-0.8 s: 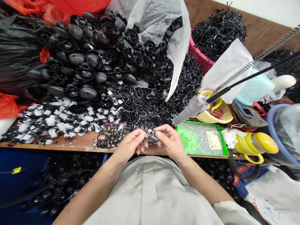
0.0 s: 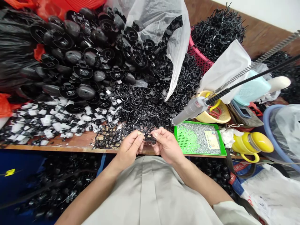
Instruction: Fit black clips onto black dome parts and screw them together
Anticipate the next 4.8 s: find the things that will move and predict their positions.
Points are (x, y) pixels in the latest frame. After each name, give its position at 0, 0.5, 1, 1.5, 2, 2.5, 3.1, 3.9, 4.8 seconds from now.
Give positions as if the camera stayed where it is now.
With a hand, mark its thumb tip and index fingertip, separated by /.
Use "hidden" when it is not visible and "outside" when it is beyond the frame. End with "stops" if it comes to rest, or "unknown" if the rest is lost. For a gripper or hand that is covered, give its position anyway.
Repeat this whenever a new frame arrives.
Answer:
small black clip with white insert: (149, 138) (146, 138) (145, 138) (145, 137) (145, 139) (152, 132) (154, 132) (157, 133) (127, 142)
left hand: (143, 138)/(142, 145) (140, 136)/(139, 144) (138, 136)/(138, 144) (137, 143)/(138, 139) (139, 143)/(143, 142) (136, 139)/(139, 132) (129, 144)/(130, 145) (152, 133)/(153, 131) (129, 144)/(125, 139)
right hand: (156, 133)/(154, 134) (152, 136)/(151, 135) (150, 139)/(149, 137) (149, 135)/(151, 140) (148, 137)/(152, 144) (157, 125)/(158, 132) (144, 148)/(141, 149) (161, 140)/(162, 143) (141, 149)/(142, 148)

